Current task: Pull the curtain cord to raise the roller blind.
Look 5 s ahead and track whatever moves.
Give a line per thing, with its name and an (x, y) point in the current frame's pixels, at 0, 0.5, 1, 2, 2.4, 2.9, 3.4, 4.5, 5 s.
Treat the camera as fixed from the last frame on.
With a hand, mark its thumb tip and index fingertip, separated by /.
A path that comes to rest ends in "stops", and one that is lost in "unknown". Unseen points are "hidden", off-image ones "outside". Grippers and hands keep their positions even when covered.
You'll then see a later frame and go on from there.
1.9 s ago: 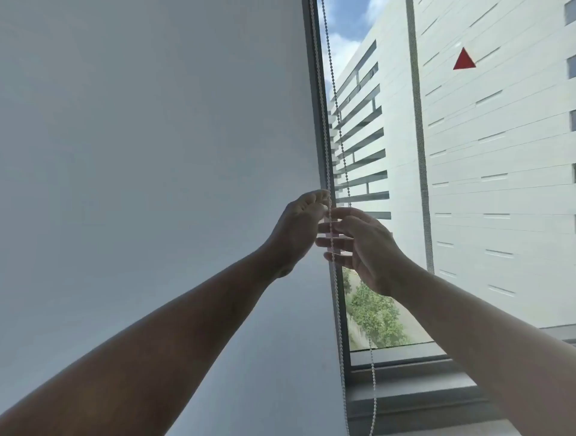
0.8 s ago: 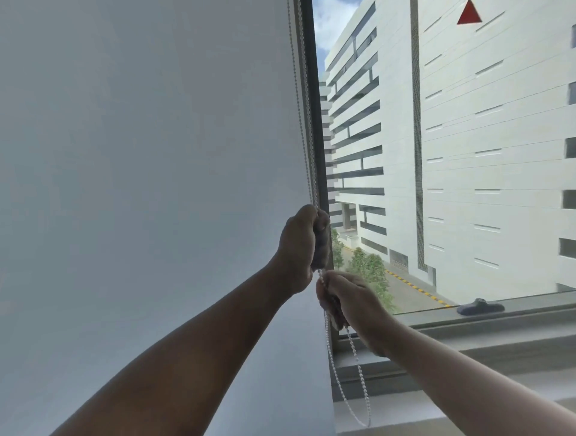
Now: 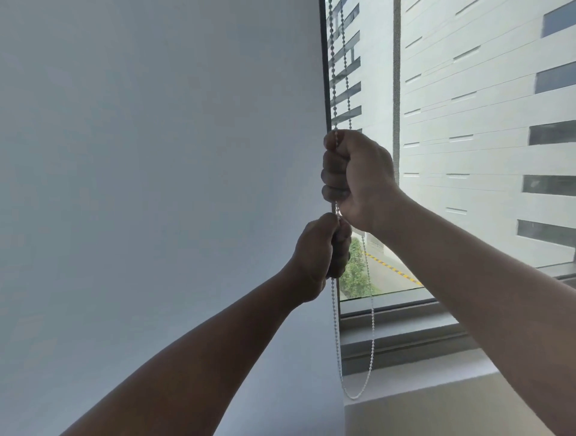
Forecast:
white beaded cord loop: (335, 209) (343, 225) (349, 180) (329, 218) (330, 226) (337, 204) (336, 202) (331, 201) (334, 221)
gray roller blind: (167, 207) (168, 225) (159, 198) (153, 187) (149, 189) (134, 187) (123, 158) (115, 163) (103, 172)
left hand: (335, 234)/(327, 241) (340, 252)/(354, 259) (339, 121)/(367, 118) (330, 236)/(327, 256) (333, 241)/(332, 266) (301, 214)/(324, 213) (330, 138)/(320, 145) (332, 219)/(319, 235) (336, 252)/(326, 274)
right hand: (338, 166)/(334, 156) (342, 202)/(350, 200) (344, 198)/(364, 198) (346, 191)/(321, 182) (331, 183)/(322, 178) (339, 216)/(341, 221) (335, 217)/(341, 229) (328, 146)/(294, 143) (334, 196)/(335, 196)

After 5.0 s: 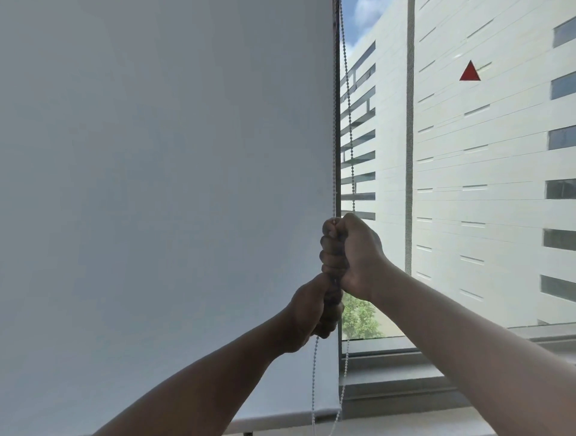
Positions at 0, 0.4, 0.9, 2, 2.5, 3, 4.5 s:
white beaded cord loop: (336, 261) (341, 227) (342, 225) (334, 222) (335, 243) (330, 221) (336, 200)
gray roller blind: (168, 211) (174, 202) (181, 196) (163, 190) (167, 186) (178, 182) (178, 170)
left hand: (337, 287)/(327, 304) (320, 187)/(346, 195) (339, 162)/(326, 171) (333, 232)/(322, 254) (340, 272)/(325, 293) (328, 170)/(353, 170) (332, 213)/(329, 234)
right hand: (337, 240)/(337, 241) (342, 250)/(344, 254) (341, 250)/(345, 257) (332, 174)/(303, 174) (335, 225)/(341, 229) (330, 238)/(339, 247) (335, 143)/(331, 142)

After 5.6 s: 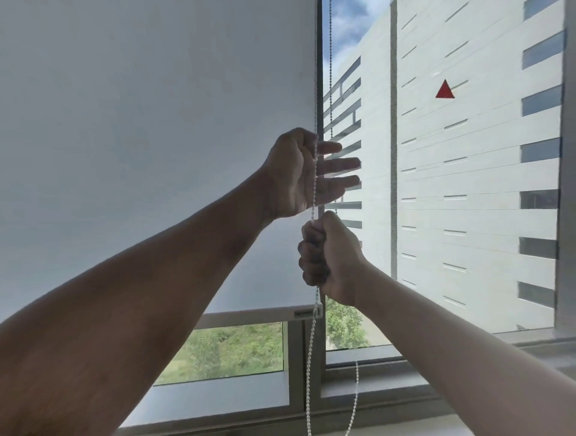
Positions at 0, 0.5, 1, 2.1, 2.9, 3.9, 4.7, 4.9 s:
white beaded cord loop: (314, 218) (322, 259) (317, 242) (322, 238) (324, 214) (327, 221) (316, 274) (323, 245)
gray roller blind: (159, 164) (171, 163) (159, 151) (154, 130) (175, 129) (166, 103) (161, 107) (161, 96)
left hand: (315, 151)/(344, 160) (317, 200)/(303, 212) (317, 224)/(307, 244) (306, 266)/(317, 281) (322, 154)/(305, 159) (329, 235)/(314, 248) (326, 295)/(319, 308) (317, 281)/(329, 292)
right hand: (316, 233)/(331, 242) (318, 277)/(333, 291) (339, 208)/(317, 208) (323, 224)/(337, 233) (323, 227)/(339, 242) (329, 171)/(314, 175) (319, 224)/(332, 231) (325, 233)/(337, 241)

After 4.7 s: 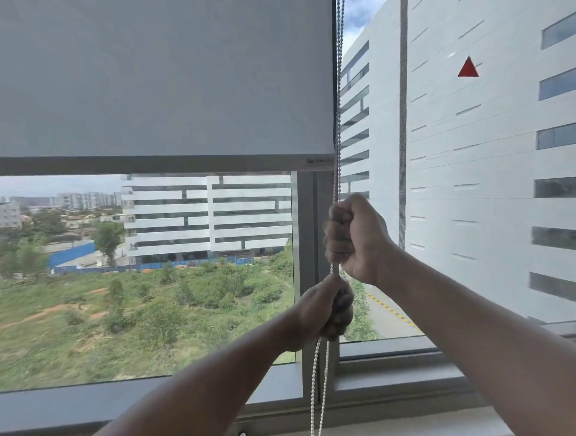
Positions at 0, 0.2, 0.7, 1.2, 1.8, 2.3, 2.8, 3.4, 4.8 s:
white beaded cord loop: (335, 268) (342, 236) (341, 203) (343, 240) (327, 233) (334, 228) (337, 236) (343, 214) (337, 241)
gray roller blind: (167, 86) (166, 73) (156, 50) (188, 68) (173, 53) (164, 46) (170, 60) (172, 35) (174, 2)
left hand: (345, 290)/(339, 304) (336, 275)/(348, 286) (348, 128)/(378, 145) (338, 177)/(324, 189) (325, 240)/(314, 253) (334, 243)/(322, 255) (335, 253)/(323, 266) (325, 201)/(346, 200) (334, 255)/(328, 274)
right hand: (338, 214)/(353, 222) (344, 224)/(359, 232) (340, 223)/(358, 238) (338, 254)/(355, 274) (352, 261)/(332, 262) (330, 153)/(304, 160) (337, 180)/(343, 183) (342, 220)/(355, 233) (361, 245)/(335, 247)

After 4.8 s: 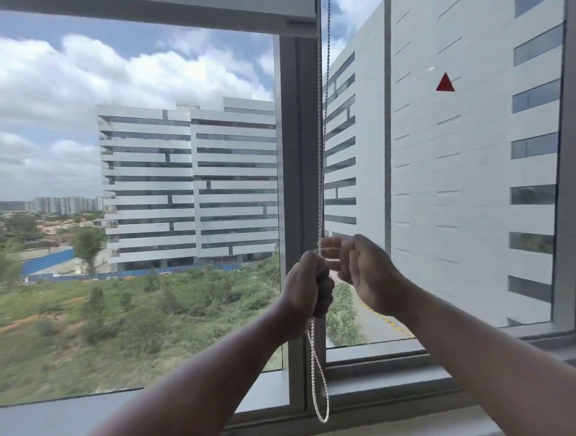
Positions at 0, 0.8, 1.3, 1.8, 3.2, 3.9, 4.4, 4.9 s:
white beaded cord loop: (320, 247) (320, 262) (324, 273) (327, 222) (321, 246) (323, 253) (320, 231) (321, 270)
gray roller blind: (159, 13) hidden hidden (301, 14) hidden hidden hidden hidden
left hand: (318, 261)/(312, 280) (323, 286)/(306, 290) (329, 290)/(331, 317) (328, 163)/(351, 169) (321, 263)/(310, 269) (311, 285)/(325, 295) (329, 178)/(329, 183) (318, 248)/(305, 253)
right hand: (344, 251)/(319, 253) (320, 195)/(315, 205) (327, 219)/(338, 231) (326, 227)/(342, 250) (318, 178)/(297, 184) (326, 240)/(341, 253) (319, 234)/(335, 256) (311, 298)/(329, 323)

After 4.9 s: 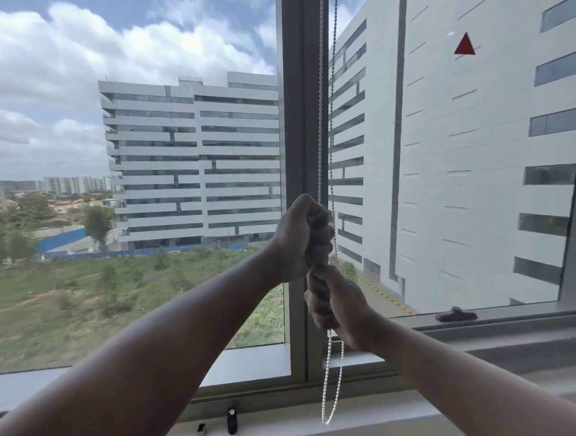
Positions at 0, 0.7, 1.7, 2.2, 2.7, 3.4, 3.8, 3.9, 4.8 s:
white beaded cord loop: (322, 243) (326, 225) (328, 212) (335, 186) (326, 197) (312, 213) (328, 208) (326, 215) (327, 197)
left hand: (320, 220)/(305, 226) (328, 240)/(315, 253) (312, 209)/(329, 210) (335, 122)/(362, 122) (324, 138)/(303, 143) (312, 232)/(300, 242) (329, 235)/(314, 244) (328, 237)/(314, 246) (331, 134)/(365, 135)
right hand: (311, 272)/(329, 296) (324, 162)/(300, 176) (327, 195)/(333, 221) (334, 193)/(347, 225) (324, 202)/(338, 237) (346, 231)/(319, 238) (332, 144)/(316, 147) (333, 150)/(330, 157) (322, 215)/(340, 233)

